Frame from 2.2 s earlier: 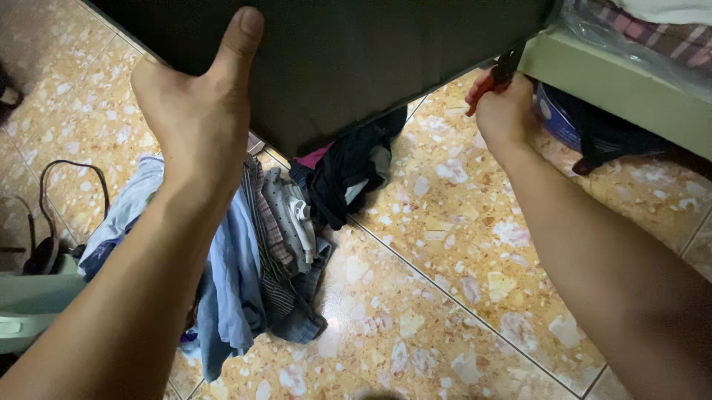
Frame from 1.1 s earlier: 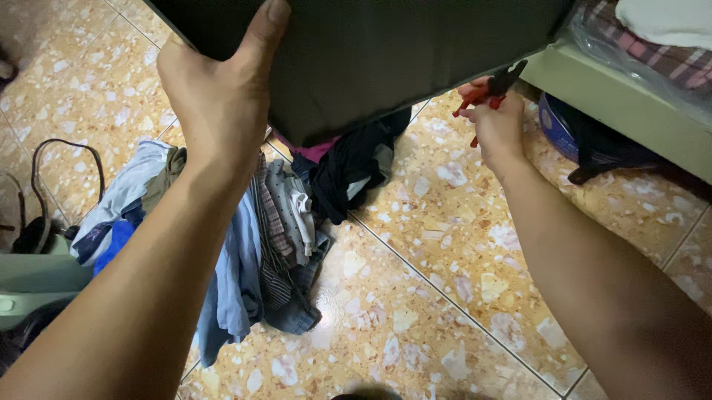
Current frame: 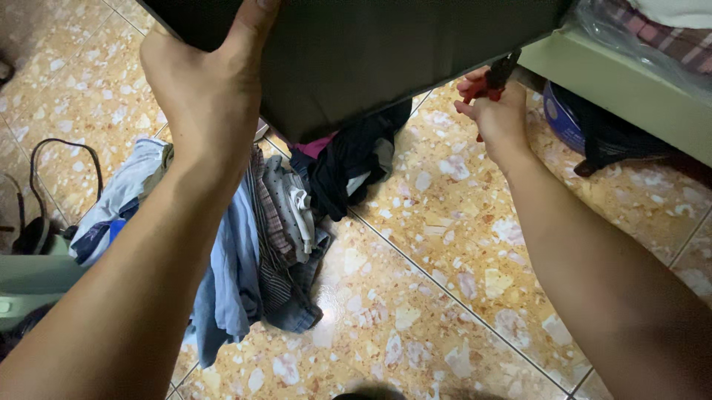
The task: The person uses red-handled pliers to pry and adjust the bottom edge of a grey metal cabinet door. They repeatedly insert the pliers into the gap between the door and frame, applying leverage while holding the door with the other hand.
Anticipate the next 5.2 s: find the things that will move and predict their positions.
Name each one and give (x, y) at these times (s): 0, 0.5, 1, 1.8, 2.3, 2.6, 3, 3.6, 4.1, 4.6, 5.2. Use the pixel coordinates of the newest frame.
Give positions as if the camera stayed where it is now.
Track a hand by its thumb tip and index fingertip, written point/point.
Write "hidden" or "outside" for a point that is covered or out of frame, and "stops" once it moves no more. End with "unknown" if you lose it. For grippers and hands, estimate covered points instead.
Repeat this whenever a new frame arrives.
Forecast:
red-handled pliers: (494, 81) (494, 81) (487, 85) (487, 81) (480, 84) (476, 87) (469, 93) (474, 81) (471, 82) (474, 74) (463, 89)
dark grey metal cabinet door: (362, 47) (364, 48) (359, 57) (360, 50) (359, 46) (362, 29) outside outside outside outside (356, 1)
left hand: outside/(252, 1) outside/(255, 2) (269, 1)/(252, 14) outside/(253, 10) outside outside outside outside outside stops
right hand: (472, 106)/(469, 84) (475, 104)/(471, 87) (465, 112)/(461, 84) (469, 108)/(462, 102) (462, 117)/(455, 87) (459, 110)/(453, 88) (450, 116)/(443, 91) (458, 96)/(451, 83) (447, 94)/(445, 86) (458, 86)/(447, 86) (434, 98)/(439, 98)

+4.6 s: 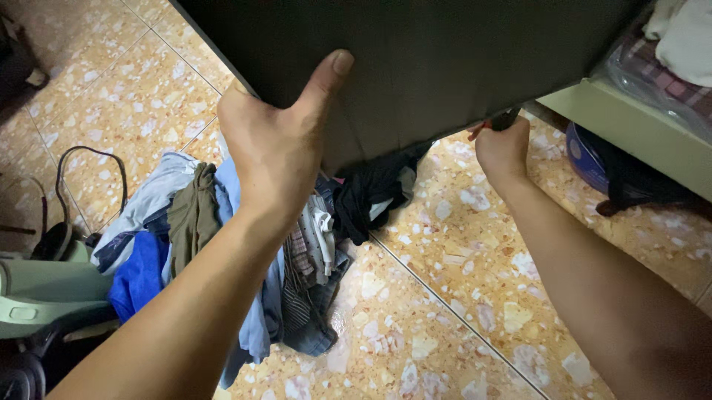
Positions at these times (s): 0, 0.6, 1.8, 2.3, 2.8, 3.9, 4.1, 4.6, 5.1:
red-handled pliers: (501, 121) (489, 135) (494, 132) (482, 138) (477, 137) (465, 143) (462, 143) (450, 151) (447, 147)
dark grey metal cabinet door: (417, 64) (414, 72) (416, 83) (414, 81) (413, 85) (414, 92) (410, 98) stops
left hand: (345, 61)/(320, 52) (340, 60)/(319, 51) (342, 59)/(318, 56) (342, 60)/(319, 58) (344, 59)/(320, 59) (344, 63)/(319, 62) (336, 64)/(318, 64) (338, 64)/(313, 71) (338, 62)/(316, 63)
right hand: (484, 131)/(474, 131) (460, 141)/(466, 141) (481, 148)/(475, 156) (457, 151)/(454, 142) (466, 150)/(461, 157) (454, 159)/(445, 160) (454, 159)/(447, 163) (428, 167)/(424, 159) (439, 163)/(432, 166)

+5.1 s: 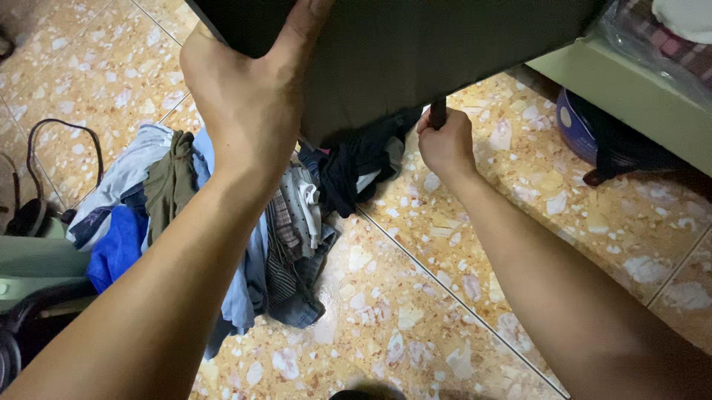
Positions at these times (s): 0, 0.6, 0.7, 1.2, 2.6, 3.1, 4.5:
red-handled pliers: (437, 114) (420, 126) (419, 126) (419, 125) (387, 141) (388, 140) (374, 144)
dark grey metal cabinet door: (398, 44) (397, 48) (397, 48) (398, 52) (400, 55) (400, 55) (403, 70)
left hand: outside/(294, 4) (315, 3)/(293, 7) (316, 2)/(292, 7) (314, 5)/(287, 13) (319, 3)/(288, 13) (319, 5)/(289, 20) (313, 15)/(281, 21)
right hand: (429, 132)/(421, 135) (404, 141)/(400, 131) (403, 139)/(399, 131) (410, 129)/(407, 140) (376, 151)/(374, 145) (385, 148)/(377, 155) (374, 155)/(366, 157)

